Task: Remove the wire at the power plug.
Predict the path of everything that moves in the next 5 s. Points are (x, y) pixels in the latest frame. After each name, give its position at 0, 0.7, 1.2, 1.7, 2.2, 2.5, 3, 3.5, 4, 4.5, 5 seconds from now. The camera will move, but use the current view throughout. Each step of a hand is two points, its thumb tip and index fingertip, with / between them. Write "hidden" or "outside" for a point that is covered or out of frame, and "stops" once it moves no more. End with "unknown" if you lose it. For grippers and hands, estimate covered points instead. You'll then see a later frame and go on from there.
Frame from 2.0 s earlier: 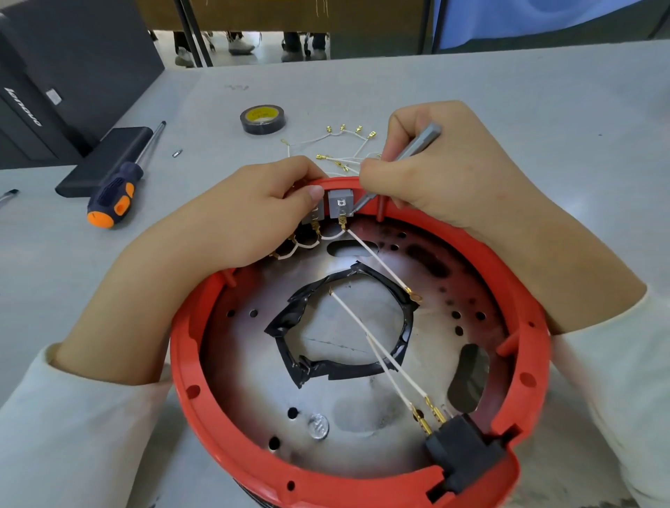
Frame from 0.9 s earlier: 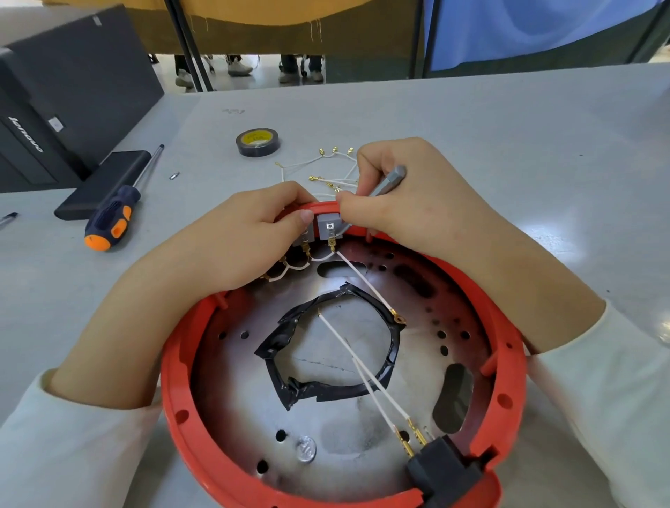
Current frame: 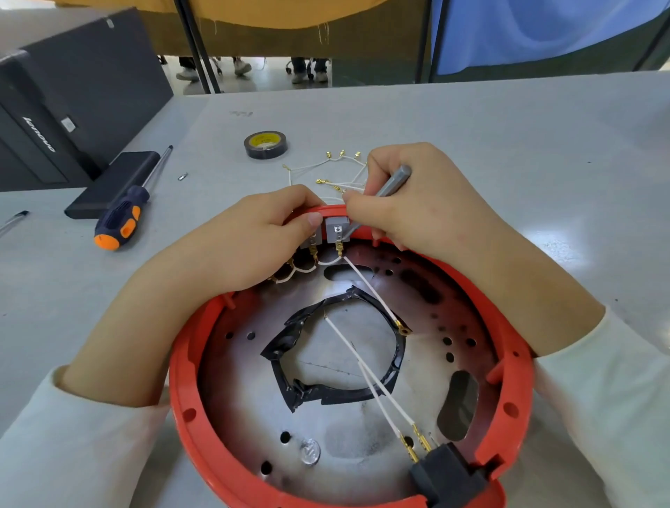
round cooker base with red rim: (351, 369) (351, 368) (350, 366) (351, 366) (351, 364) (352, 359) (353, 359) (354, 357) (352, 349) (347, 342) (348, 343)
slim grey metal screwdriver: (378, 199) (378, 197) (378, 194) (376, 200) (375, 196) (372, 185) (366, 182) (373, 189) (371, 199) (369, 197) (365, 202)
left hand: (319, 206)/(332, 215) (321, 207)/(332, 214) (318, 207)/(329, 212) (318, 205)/(330, 213) (318, 204)/(328, 210) (319, 204)/(328, 208) (316, 204)/(328, 206) (318, 205)/(333, 209) (313, 203)/(328, 209) (318, 197)/(332, 204) (319, 196)/(336, 200)
right hand: (344, 198)/(375, 204) (341, 193)/(370, 203) (351, 192)/(376, 199) (341, 198)/(371, 207) (345, 199)/(370, 203) (354, 195)/(367, 195) (350, 189)/(367, 198) (351, 188)/(374, 192) (327, 163)/(363, 194) (333, 184)/(365, 195) (335, 186)/(364, 200)

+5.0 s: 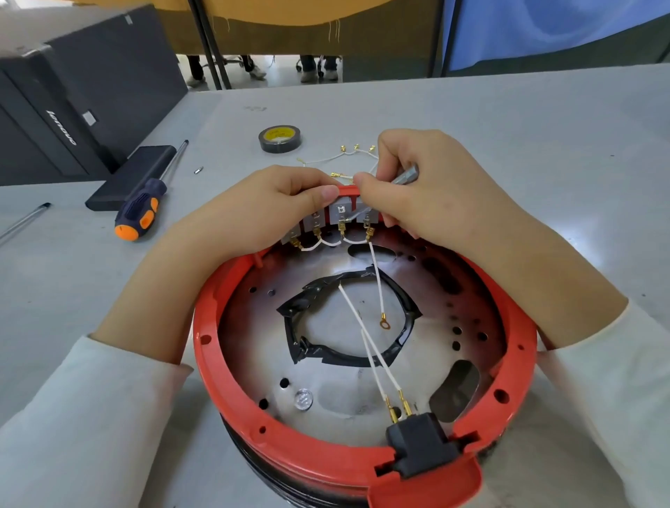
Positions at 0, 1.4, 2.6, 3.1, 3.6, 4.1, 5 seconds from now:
slim grey metal screwdriver: (384, 192) (392, 181) (374, 167) (387, 179) (379, 173) (384, 182) (388, 179)
left hand: (337, 186)/(354, 192) (340, 188)/(357, 190) (337, 188)/(351, 189) (337, 188)/(353, 189) (338, 187)/(354, 188) (339, 187)/(354, 190) (323, 176)/(336, 174)
right hand: (355, 176)/(384, 190) (370, 170)/(389, 176) (357, 166)/(371, 172) (366, 168)/(383, 173) (366, 173)/(380, 169) (368, 176)/(388, 172) (371, 173)/(393, 176)

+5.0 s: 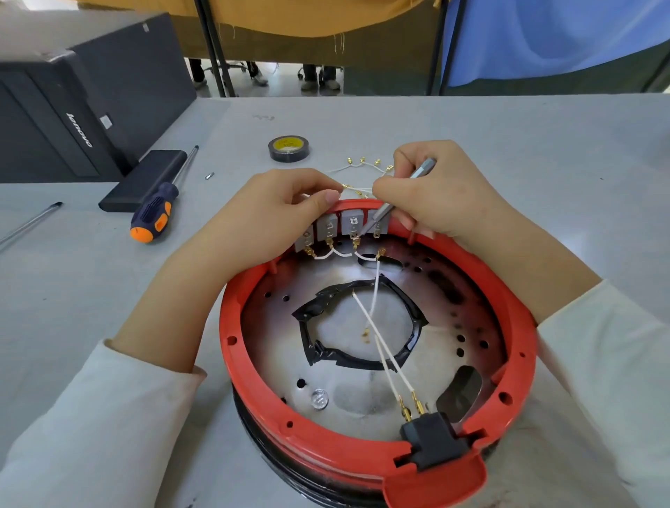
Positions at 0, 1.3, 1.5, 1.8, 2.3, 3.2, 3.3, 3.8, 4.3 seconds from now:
round cooker base with red rim: (378, 340) (383, 356) (383, 356) (382, 353) (381, 353) (379, 353) stops
slim grey metal screwdriver: (398, 195) (403, 205) (399, 209) (395, 203) (396, 204) (393, 199) (392, 198) (399, 197) (392, 199)
white wire with brass terminals: (378, 259) (395, 272) (396, 271) (395, 272) stops
left hand: (337, 190)/(348, 188) (354, 214)/(370, 213) stops
right hand: (382, 188)/(403, 192) (369, 192)/(405, 202) (364, 195)/(399, 206) (366, 195)/(393, 202) (372, 197)/(395, 202) (360, 190)/(390, 198) (356, 191)/(391, 200) (376, 190)/(398, 195) (373, 195)/(393, 199)

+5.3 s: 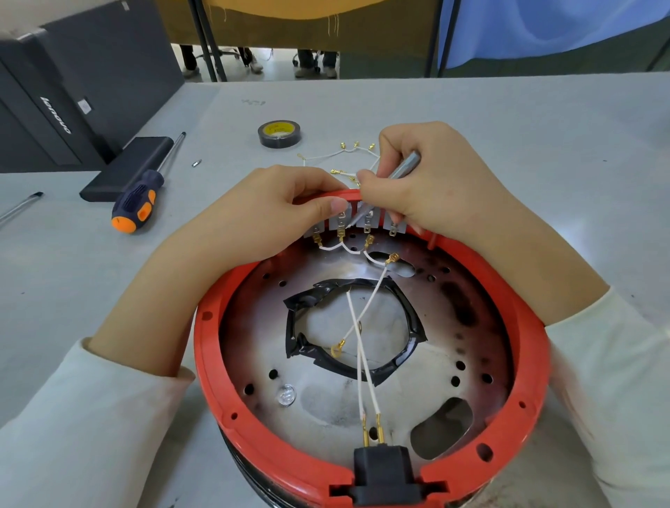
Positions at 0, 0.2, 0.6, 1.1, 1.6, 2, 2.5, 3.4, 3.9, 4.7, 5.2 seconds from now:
slim grey metal screwdriver: (385, 188) (386, 186) (386, 185) (385, 184) (384, 187) (385, 184) (379, 181) (383, 180) (383, 184) (415, 181) (389, 189)
white wire with brass terminals: (386, 264) (387, 264) (386, 264) (386, 264) (385, 264) (386, 264) (387, 265) (382, 274) (372, 286) (388, 288) (389, 288)
right hand: (357, 173)/(388, 183) (359, 170)/(389, 182) (356, 164)/(390, 179) (353, 157)/(389, 177) (354, 176)/(385, 184) (360, 170)/(386, 181) (369, 175)/(386, 176) (372, 175)/(390, 177) (375, 178)/(395, 180) (382, 162)/(422, 176) (353, 178)/(391, 187)

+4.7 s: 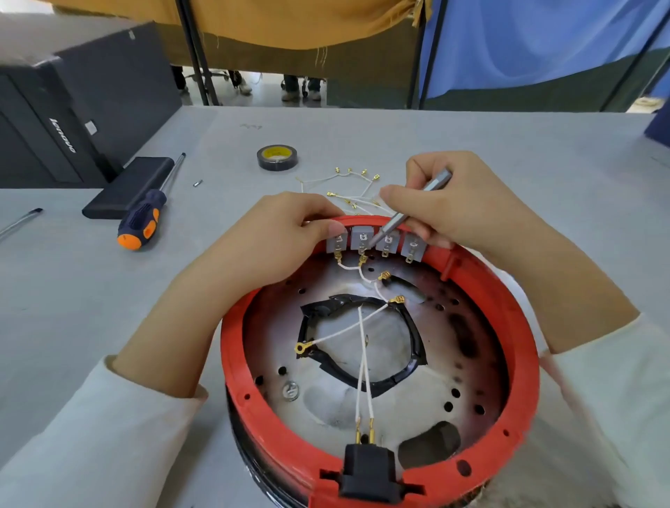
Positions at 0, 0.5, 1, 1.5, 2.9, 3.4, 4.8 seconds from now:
slim grey metal screwdriver: (410, 207) (387, 213) (385, 216) (380, 208) (381, 211) (376, 207) (371, 203)
right hand: (381, 190)/(417, 203) (355, 202)/(389, 211) (354, 202)/(388, 213) (359, 201)/(385, 206) (353, 203)/(382, 211) (359, 206)/(380, 206) (346, 188)/(377, 198)

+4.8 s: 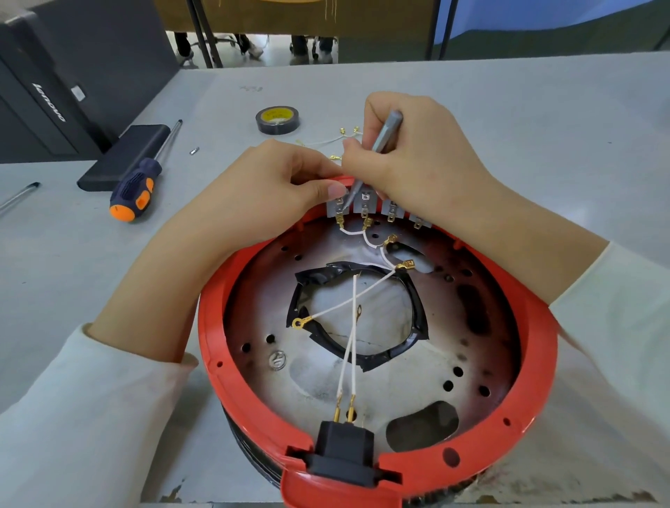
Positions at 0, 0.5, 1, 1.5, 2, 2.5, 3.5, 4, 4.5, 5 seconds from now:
round cooker base with red rim: (378, 329) (374, 335) (378, 337) (378, 340) (378, 342) (382, 339) (396, 331) (397, 331) (400, 330) (403, 331)
slim grey metal screwdriver: (372, 159) (371, 164) (377, 161) (375, 166) (365, 164) (373, 158) (315, 160) (312, 174) (309, 180) (307, 179)
white wire with brass terminals: (396, 269) (395, 268) (396, 269) (396, 268) (385, 275) (390, 273) (382, 271) stops
left hand: (344, 183)/(358, 177) (345, 183)/(362, 175) (346, 183)/(367, 178) (343, 182)/(361, 179) (345, 183)/(364, 181) (347, 179)/(361, 182) (322, 179)/(331, 184) (311, 180)/(337, 179) (303, 170)/(303, 182) (297, 165)/(311, 176)
right hand: (344, 144)/(378, 152) (346, 149)/(371, 162) (353, 152)/(379, 161) (350, 157)/(375, 162) (350, 163)/(368, 163) (349, 149)/(376, 153) (256, 130)/(312, 168) (264, 153)/(313, 176) (259, 164)/(309, 181) (255, 158)/(321, 182)

